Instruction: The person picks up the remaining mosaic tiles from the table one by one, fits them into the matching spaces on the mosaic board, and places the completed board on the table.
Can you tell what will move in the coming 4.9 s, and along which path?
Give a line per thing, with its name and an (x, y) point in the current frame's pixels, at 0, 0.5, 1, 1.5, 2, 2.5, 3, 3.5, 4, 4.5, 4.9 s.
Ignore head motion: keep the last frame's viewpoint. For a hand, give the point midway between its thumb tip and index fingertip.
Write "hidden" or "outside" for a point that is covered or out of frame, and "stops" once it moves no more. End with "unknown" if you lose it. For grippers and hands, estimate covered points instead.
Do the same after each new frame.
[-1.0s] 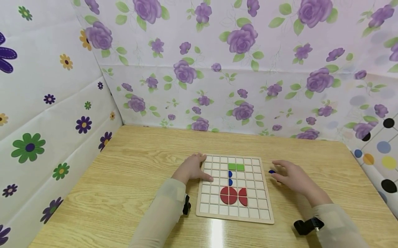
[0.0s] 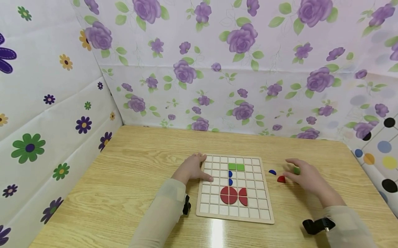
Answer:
green square tile: (297, 170) (297, 170) (298, 171) (297, 171) (297, 171) (296, 170) (293, 169) (288, 169) (282, 168) (279, 167) (276, 167)
right hand: (279, 164) (287, 165) (292, 170) (293, 171) (292, 171) (291, 170) (288, 169) (283, 169) (278, 168) (274, 167) (272, 167)

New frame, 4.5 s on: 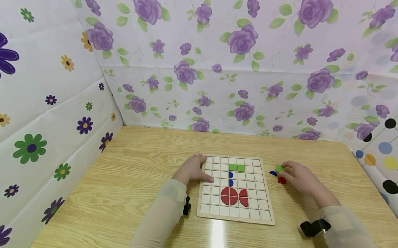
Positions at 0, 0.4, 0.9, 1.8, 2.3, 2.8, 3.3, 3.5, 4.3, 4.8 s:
green square tile: (279, 168) (277, 168) (274, 168) (267, 166) (264, 167) (260, 167) (256, 167) (254, 167) (250, 168) (250, 168)
right hand: (275, 168) (273, 167) (270, 167) (263, 166) (260, 166) (256, 166) (252, 166) (251, 166) (246, 167) (247, 167)

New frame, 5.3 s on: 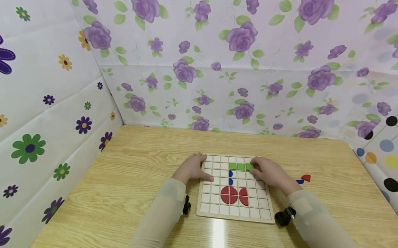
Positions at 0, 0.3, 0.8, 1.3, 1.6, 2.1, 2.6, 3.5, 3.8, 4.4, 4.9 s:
right hand: (246, 166) (246, 166) (246, 165) (246, 166) (246, 166) (247, 166) (254, 166) (269, 168) (267, 170) (266, 172) (264, 169)

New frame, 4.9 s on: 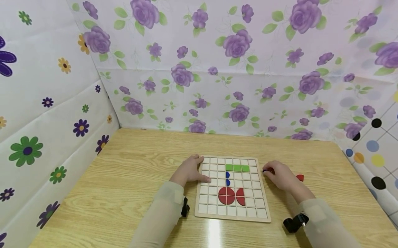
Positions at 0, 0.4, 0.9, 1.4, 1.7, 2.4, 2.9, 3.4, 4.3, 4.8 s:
blue semicircle tile: (264, 170) (263, 169) (261, 168) (256, 173) (253, 174) (248, 175) (247, 177) stops
right hand: (259, 170) (257, 168) (255, 168) (252, 169) (250, 170) (245, 171) (242, 172) (241, 173) (239, 174) (240, 176)

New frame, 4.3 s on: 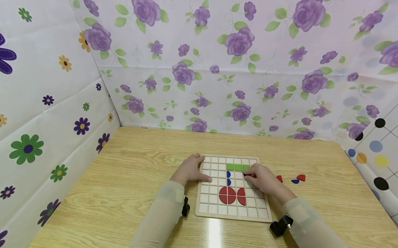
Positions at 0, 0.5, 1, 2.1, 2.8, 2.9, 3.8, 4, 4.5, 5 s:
right hand: (240, 173) (241, 176) (245, 175) (269, 173) (282, 176) (284, 177) (288, 182) (288, 180) (288, 180) (282, 179)

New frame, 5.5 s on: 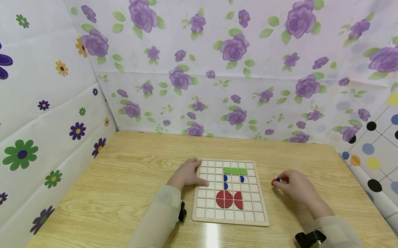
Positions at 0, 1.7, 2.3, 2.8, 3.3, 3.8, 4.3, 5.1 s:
blue semicircle tile: (278, 180) (256, 181) (252, 182) (249, 183) (246, 184) (244, 185) stops
right hand: (270, 181) (251, 181) (247, 182) (244, 183) (241, 183) stops

